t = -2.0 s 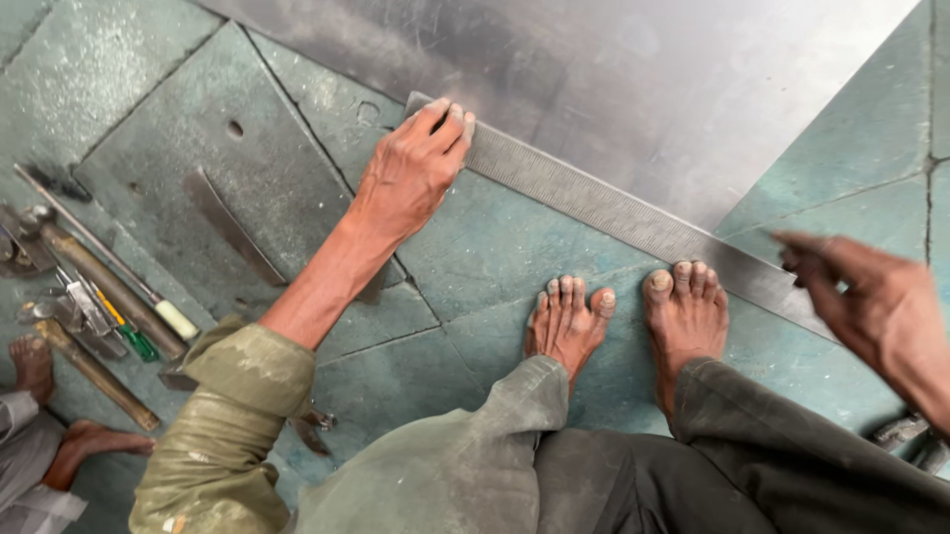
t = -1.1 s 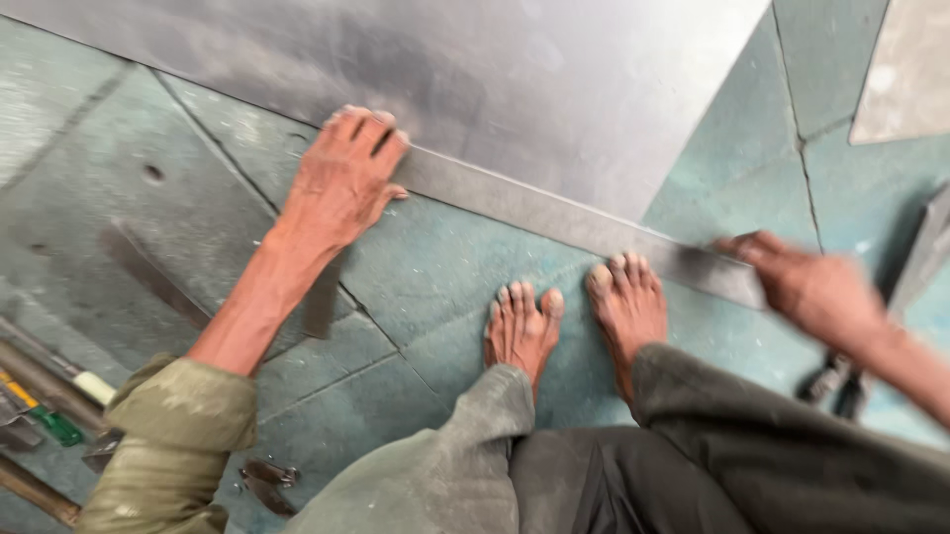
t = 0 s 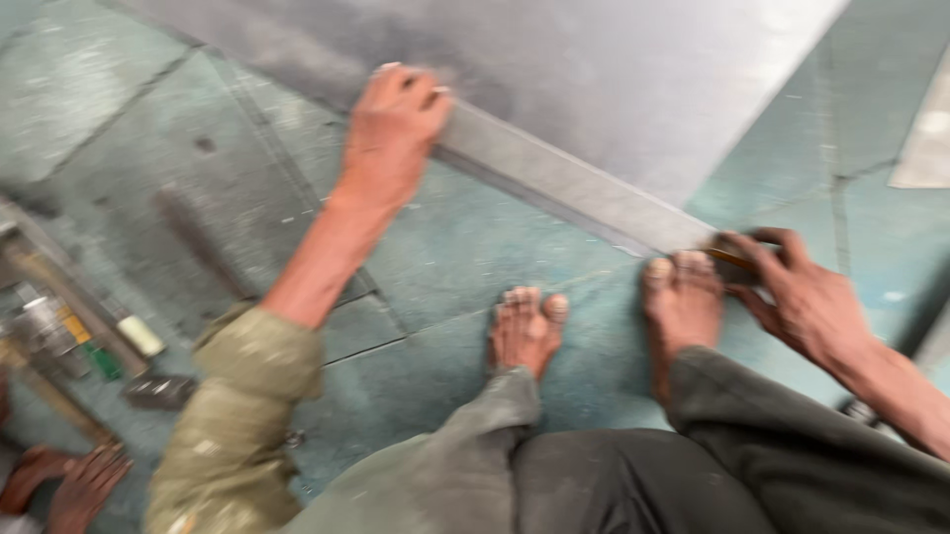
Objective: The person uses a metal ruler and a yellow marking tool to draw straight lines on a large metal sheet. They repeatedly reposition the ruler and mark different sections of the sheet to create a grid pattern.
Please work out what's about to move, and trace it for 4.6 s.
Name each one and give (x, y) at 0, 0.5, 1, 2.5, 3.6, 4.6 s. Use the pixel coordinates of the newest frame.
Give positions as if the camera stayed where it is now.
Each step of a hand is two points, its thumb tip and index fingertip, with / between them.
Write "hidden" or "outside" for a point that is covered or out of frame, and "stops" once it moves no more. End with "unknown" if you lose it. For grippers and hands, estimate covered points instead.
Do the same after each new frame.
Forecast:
steel L-shaped ruler: (572, 182) (571, 181) (594, 190) (577, 208) (625, 158) (635, 140)
yellow marking tool: (730, 258) (723, 241) (506, 122) outside (743, 295) (773, 286)
left hand: (425, 112)/(439, 94) (420, 131)/(430, 91) (413, 115)/(428, 88) (355, 184)/(322, 123) (495, 21)/outside (509, 16)/outside
right hand: (740, 288)/(738, 228) (737, 275)/(737, 231) (649, 231)/(676, 210) (670, 302)/(662, 233) (732, 324)/(758, 270) (759, 302)/(780, 253)

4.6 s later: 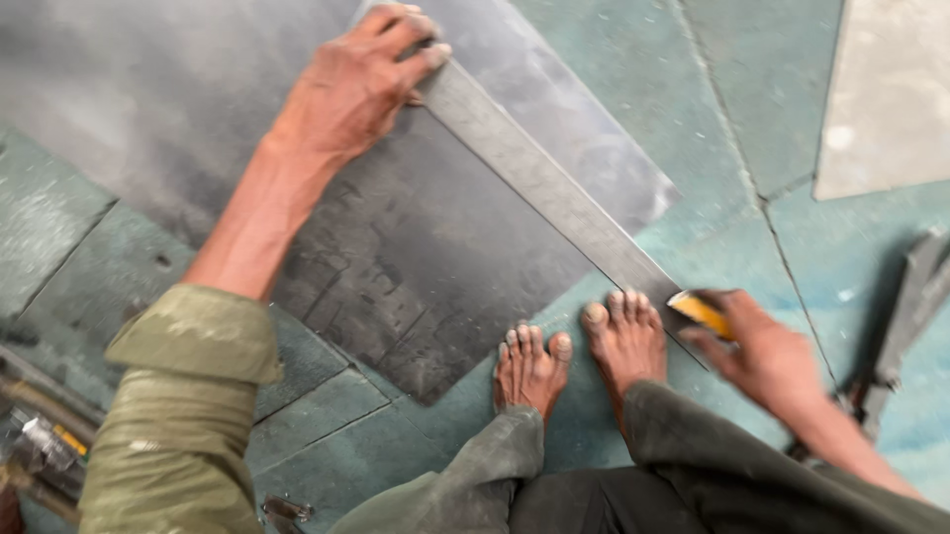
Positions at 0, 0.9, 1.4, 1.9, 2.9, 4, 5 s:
steel L-shaped ruler: (549, 188) (563, 198) (573, 174) (577, 164) (588, 175) hidden hidden
yellow marking tool: (702, 313) (699, 277) (708, 283) (700, 272) (539, 49) hidden hidden
large grey metal sheet: (371, 171) (371, 171) (371, 171) (371, 171) (371, 171) (358, 167) (343, 27)
left hand: (412, 86)/(438, 45) (412, 90)/(427, 42) (430, 60)/(439, 23) (426, 27)/(434, 8) (441, 11)/(434, 18) (328, 318)/(288, 322) (507, 302)/(526, 314)
right hand: (691, 330)/(705, 280) (708, 307)/(695, 261) (703, 317)/(722, 263) (697, 323)/(706, 257) (559, 72)/(532, 24) (666, 236)/(708, 194) (665, 206)/(675, 192)

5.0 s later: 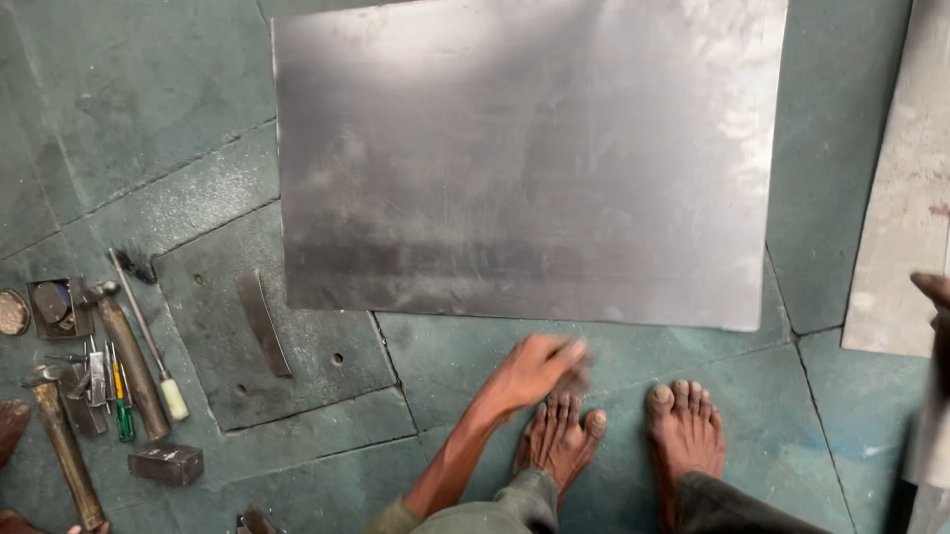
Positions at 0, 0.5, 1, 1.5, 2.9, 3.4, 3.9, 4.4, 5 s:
steel L-shaped ruler: hidden (637, 145) (611, 206) (575, 201) (548, 209) (542, 210) (537, 212) stops
yellow marking tool: hidden (799, 298) (871, 157) (789, 136) (833, 212) (818, 230) (733, 236) (721, 321) (703, 241)
left hand: (576, 334)/(582, 355) (548, 247)/(531, 219) (495, 267)/(489, 240) (544, 224)/(564, 175) (512, 234)/(531, 186) stops
right hand: (725, 293)/(731, 289) (786, 308)/(811, 289) (811, 182)/(841, 141) (777, 162)/(800, 140) (824, 206)/(827, 192) (802, 236)/(810, 220) (718, 246)/(722, 228) (707, 294)/(708, 281) (694, 248)/(703, 239)

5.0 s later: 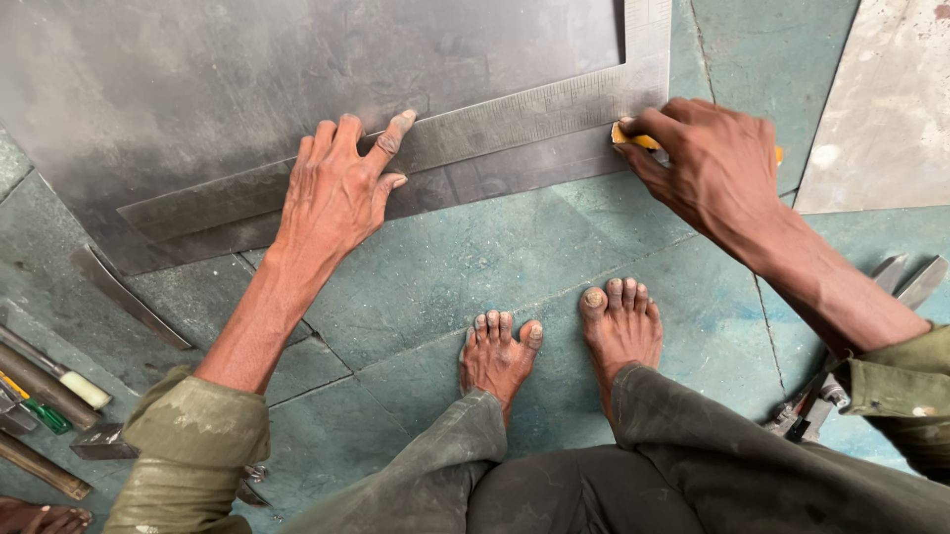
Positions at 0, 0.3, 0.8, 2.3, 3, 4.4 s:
steel L-shaped ruler: (423, 144) (423, 149) (384, 155) (368, 153) (369, 152) (336, 63)
yellow marking tool: (641, 139) (705, 107) (618, 0) (508, 167) (501, 168) (688, 181)
left hand: (397, 179)/(408, 113) (396, 179)/(407, 113) (355, 199)/(356, 135) (356, 184)/(355, 126) (356, 182)/(355, 123) (327, 117)/(283, 61)
right hand: (630, 151)/(642, 134) (683, 121)/(708, 73) (601, 65)/outside (490, 175)/(494, 151) (477, 174)/(488, 155) (658, 189)/(678, 187)

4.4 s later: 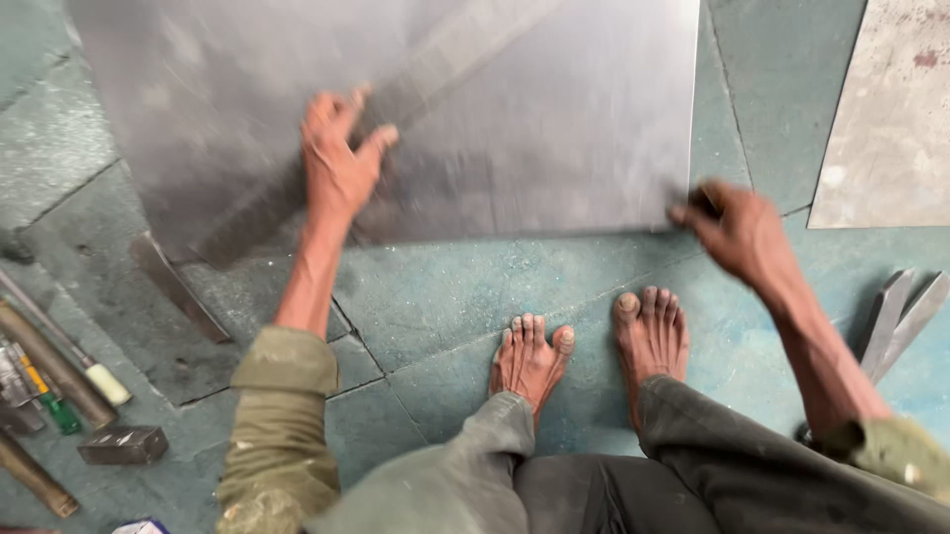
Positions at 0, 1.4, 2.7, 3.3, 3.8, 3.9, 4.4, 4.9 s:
steel L-shaped ruler: (408, 92) (405, 16) (412, 16) (380, 30) (383, 29) (386, 25) outside outside
yellow marking tool: (707, 200) outside (657, 12) (663, 116) (664, 118) (664, 115) (599, 15) (559, 49)
large grey metal sheet: (416, 89) (453, 120) stops
left hand: (395, 136)/(366, 89) (379, 68)/outside (396, 62)/outside (356, 77)/(356, 3) (364, 76)/(361, 6) (364, 74)/(361, 5) (412, 12)/outside (424, 25)/outside
right hand: (680, 206)/(696, 207) outside (636, 25)/outside (654, 128)/(664, 108) (648, 133)/(665, 118) (647, 129)/(662, 112) (585, 26)/outside (534, 68)/(533, 63)

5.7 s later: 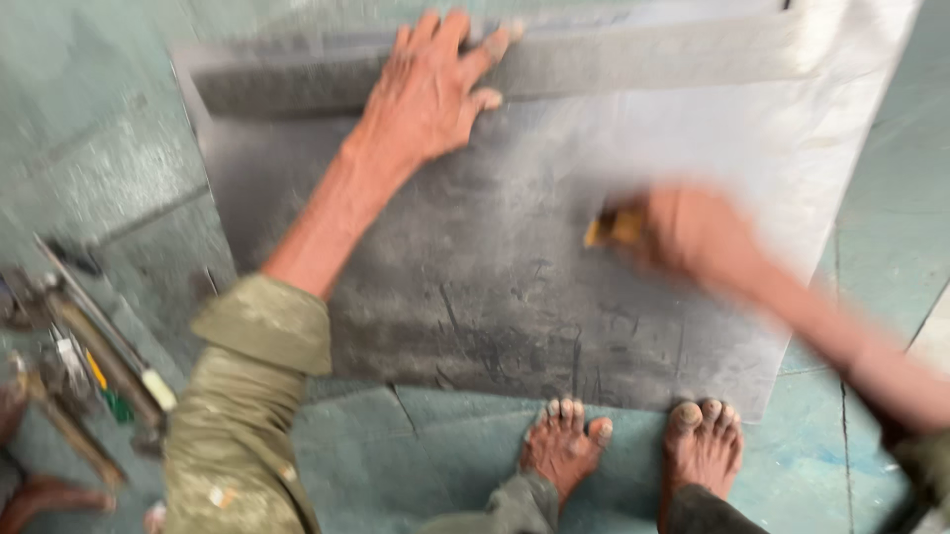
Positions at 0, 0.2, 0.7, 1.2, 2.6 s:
steel L-shaped ruler: (527, 65) (591, 43) (554, 180) (560, 240) (561, 249)
yellow marking tool: (617, 228) (625, 294) (595, 386) (593, 392) (602, 404)
left hand: (498, 96)/(513, 25) (504, 129)/(494, 53) (587, 167)/(529, 129) (586, 145)/(544, 75) (578, 140)/(546, 81)
right hand: (609, 226)/(613, 214) (626, 305)/(586, 276) (574, 392)/(563, 330) (595, 399)/(585, 340) (607, 411)/(604, 339)

